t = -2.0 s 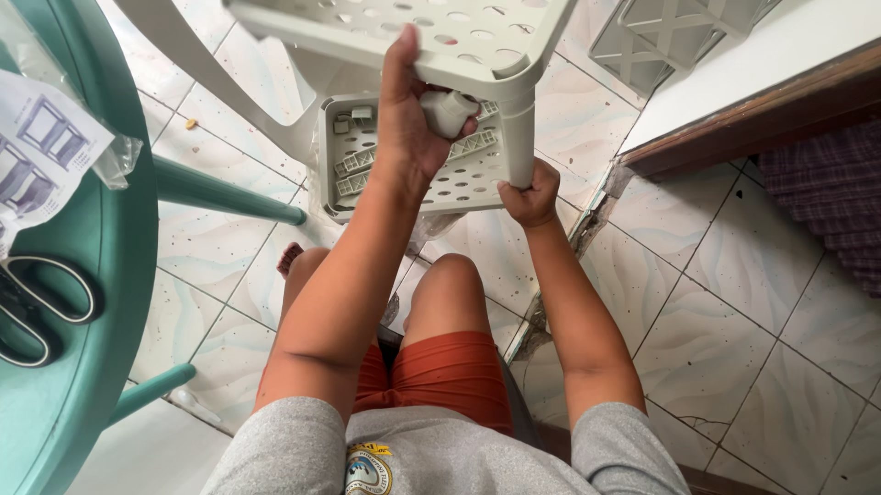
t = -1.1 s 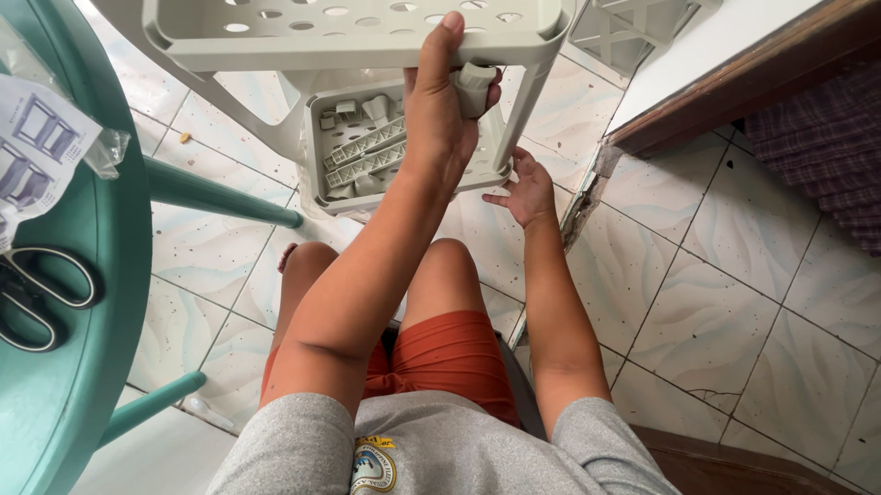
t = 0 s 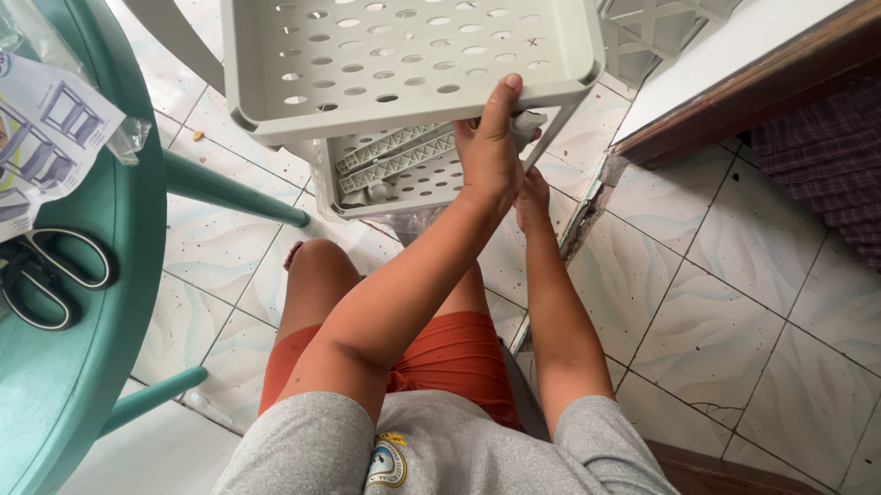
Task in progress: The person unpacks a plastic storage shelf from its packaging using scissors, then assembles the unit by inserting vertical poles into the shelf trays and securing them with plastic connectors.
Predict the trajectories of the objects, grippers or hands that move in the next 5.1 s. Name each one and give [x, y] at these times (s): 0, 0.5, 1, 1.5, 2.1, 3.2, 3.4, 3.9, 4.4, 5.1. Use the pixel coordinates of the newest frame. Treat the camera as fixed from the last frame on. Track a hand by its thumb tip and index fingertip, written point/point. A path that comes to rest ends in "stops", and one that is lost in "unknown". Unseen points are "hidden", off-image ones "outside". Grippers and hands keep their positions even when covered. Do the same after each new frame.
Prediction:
perforated plastic shelf tray: [410, 52] [415, 68] [399, 66] [402, 45] [402, 45] [402, 45] [402, 45] [403, 16] [404, 7] [416, 24]
perforated plastic shelf tray: [413, 168] [411, 179] [411, 179] [411, 179] [404, 150] [398, 165] [390, 170] stops
plastic lattice pole: [545, 138] [540, 168] [529, 161] [542, 149] [525, 143] [519, 155] [524, 146] [516, 145] stops
small plastic connector: [524, 129] [520, 163] [509, 157] [463, 219] [463, 197] [457, 197] [469, 165] [486, 117] [493, 111] [382, 171]
left hand: [509, 80]/[492, 80] [508, 123]/[497, 113] [496, 124]/[483, 114] [453, 181]/[463, 198] [439, 166]/[457, 179] [452, 166]/[460, 172] [457, 136]/[447, 106] [477, 75]/[463, 77] [484, 80]/[462, 78] [496, 138]/[477, 134]
right hand: [515, 164]/[513, 156] [516, 158]/[499, 153] [531, 161]/[519, 146] [512, 140]/[531, 154] [504, 142]/[523, 151] [504, 150]/[511, 155] [500, 150]/[513, 149] [830, 32]/[760, 78] outside/[636, 34] [568, 40]/[575, 18]

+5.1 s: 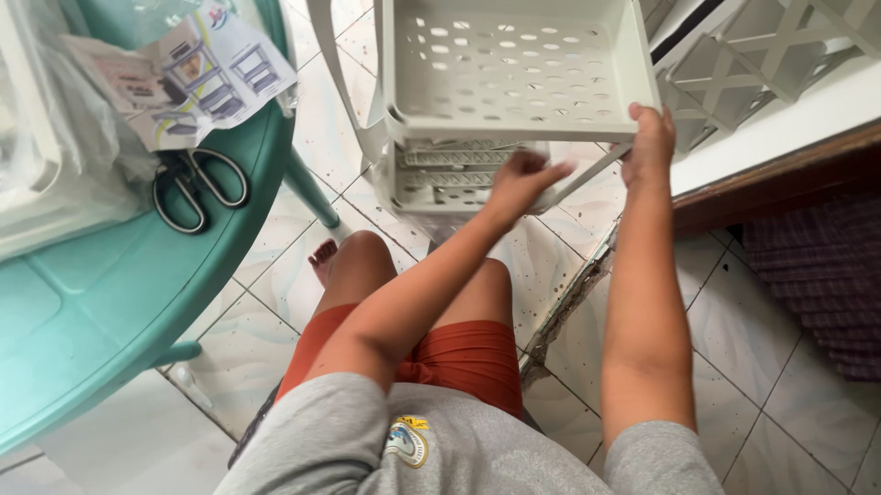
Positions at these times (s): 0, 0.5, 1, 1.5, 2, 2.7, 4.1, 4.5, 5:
perforated plastic shelf tray: [516, 66] [515, 70] [487, 70] [487, 70] [487, 70] [487, 70] [513, 80] [514, 79] [534, 62]
plastic lattice pole: hidden hidden hidden hidden hidden [402, 205] [395, 177] stops
small plastic connector: [463, 172] [394, 191] [354, 198] [377, 211] [383, 209] [394, 205] [404, 148] [408, 154] [408, 155]
left hand: [562, 169]/[540, 165] [351, 148]/[394, 139] [337, 155]/[360, 152] [372, 187]/[382, 184] [391, 192]/[394, 183] [419, 215]/[410, 182] [407, 183]/[392, 169] stops
right hand: [636, 106]/[642, 93] [655, 104]/[674, 98] [362, 179]/[365, 178] [397, 187]/[401, 186] [436, 171]/[432, 160] [389, 220]/[381, 188] [465, 117]/[441, 118] [459, 116]/[443, 119] [419, 142]/[421, 182]

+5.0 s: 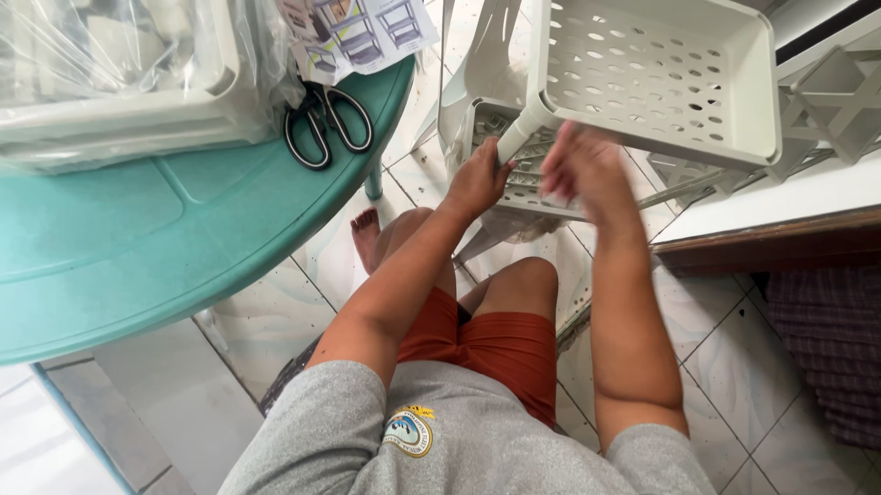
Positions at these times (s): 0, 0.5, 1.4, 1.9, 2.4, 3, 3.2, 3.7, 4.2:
perforated plastic shelf tray: [530, 168] [530, 168] [530, 168] [530, 168] [530, 168] [530, 168] [530, 168] [530, 168] [597, 160]
plastic lattice pole: [677, 193] [677, 193] [677, 193] [677, 193] [677, 193] [677, 193] [677, 193] [677, 193] [645, 203]
plastic lattice pole: [501, 154] [499, 149] [511, 124] [516, 117] [520, 111] [529, 125] [531, 130] [536, 138] [505, 100]
small plastic connector: [520, 132] [517, 125] [531, 100] [534, 95] [541, 83] [544, 106] [549, 107] [554, 114] [524, 49]
left hand: [512, 157]/[499, 140] [510, 159]/[496, 142] [521, 141]/[508, 119] [523, 134]/[511, 116] [527, 134]/[514, 119] [526, 145]/[512, 131] [526, 147]/[511, 130] [522, 147]/[513, 119] [505, 123]/[483, 108]
right hand: [577, 119]/[558, 158] outside/[598, 32] outside outside outside/[579, 14] outside/[558, 36] [570, 52]/[581, 73] [590, 126]/[616, 105] [663, 195]/[664, 179]

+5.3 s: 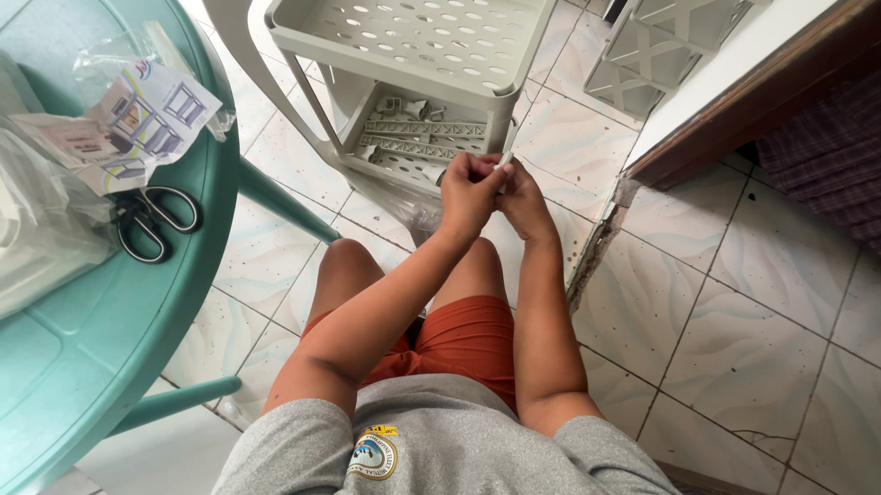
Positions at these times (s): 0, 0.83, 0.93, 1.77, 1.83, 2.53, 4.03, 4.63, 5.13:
perforated plastic shelf tray: [413, 30] [413, 30] [413, 30] [422, 25] [423, 22] [391, 27] [375, 38] [400, 59] [394, 57]
perforated plastic shelf tray: [420, 138] [420, 138] [420, 138] [455, 152] [456, 158] [411, 140] [425, 180] stops
plastic lattice pole: [496, 135] [489, 134] [492, 131] [481, 171] [478, 169] [341, 158] [332, 155] stops
plastic lattice pole: [314, 107] [314, 107] [314, 107] [323, 84] [327, 85] hidden hidden hidden hidden
plastic lattice pole: [410, 147] [410, 147] [410, 147] [410, 147] [410, 147] [410, 147] [486, 122] [506, 168] [495, 168]
small plastic connector: [504, 161] [505, 146] [506, 144] hidden hidden [434, 170] [562, 128] [601, 143] [592, 133]
right hand: [487, 192]/[487, 162] [475, 146]/[502, 150] [475, 144]/[503, 149] [505, 170]/[504, 172] [501, 178]/[499, 183] [426, 175]/[436, 169] [539, 115]/[548, 123] [583, 136]/[595, 148] [569, 126]/[580, 138]

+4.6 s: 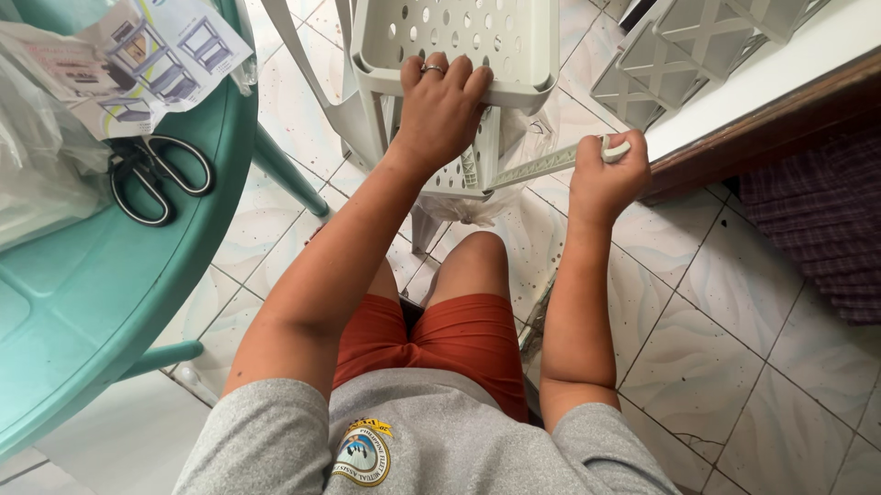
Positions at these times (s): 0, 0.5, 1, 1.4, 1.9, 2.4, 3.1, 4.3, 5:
plastic lattice pole: [548, 164] [541, 161] [532, 161] [525, 161] [513, 161] [529, 174] [521, 163] [511, 144] [507, 146]
small plastic connector: [615, 150] [609, 138] [587, 136] [580, 131] [546, 130] [567, 145] [569, 141] [539, 112] [532, 107]
right hand: [599, 140]/[610, 153] [587, 129]/[597, 142] [573, 124]/[583, 136] [566, 120]/[577, 131] [507, 129]/[542, 122] [539, 127]/[561, 134] [536, 133]/[553, 139] [514, 108]/[526, 107] [510, 106]/[520, 96]

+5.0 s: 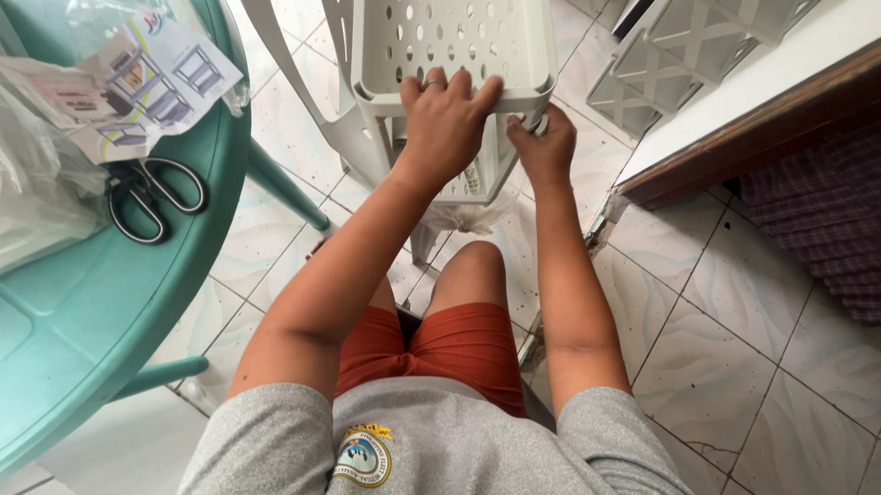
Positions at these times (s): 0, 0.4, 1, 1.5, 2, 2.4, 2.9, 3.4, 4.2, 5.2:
perforated plastic shelf tray: [453, 39] [456, 43] [409, 24] [459, 21] outside outside [463, 2] [463, 2] [459, 8] [456, 12]
perforated plastic shelf tray: [468, 179] [468, 179] [435, 145] [468, 137] [465, 106] [453, 102] stops
plastic lattice pole: [380, 144] [380, 144] [310, 87] hidden hidden hidden hidden [364, 92] stops
plastic lattice pole: [509, 158] [505, 168] [447, 157] [411, 180] [361, 161] [356, 147] [348, 129] stops
plastic lattice pole: [472, 179] [472, 179] [472, 179] [472, 179] [472, 179] [453, 117] [476, 70] [549, 64] [615, 84] [608, 82]
small plastic connector: [533, 121] [528, 130] [456, 117] [407, 140] [383, 118] [362, 100] [336, 77] stops
small plastic connector: hidden hidden [501, 165] [466, 184] [433, 201] [457, 196] [497, 188] [556, 177] [599, 127] [590, 118]
left hand: [470, 106]/[489, 87] [473, 111]/[497, 90] [424, 106]/[405, 77] [405, 72]/[380, 75] [447, 44]/[431, 22] [448, 57]/[441, 32] [441, 102]/[450, 75] [489, 150]/[500, 121] [521, 55]/[535, 10] [503, 50]/[530, 11]
right hand: [510, 120]/[521, 110] [507, 121]/[520, 113] [489, 160]/[488, 159] [453, 184]/[457, 184] [430, 179]/[428, 181] [467, 132]/[473, 122] [496, 104]/[502, 99] [537, 144]/[545, 131] [573, 115]/[583, 98] [567, 111]/[572, 92]

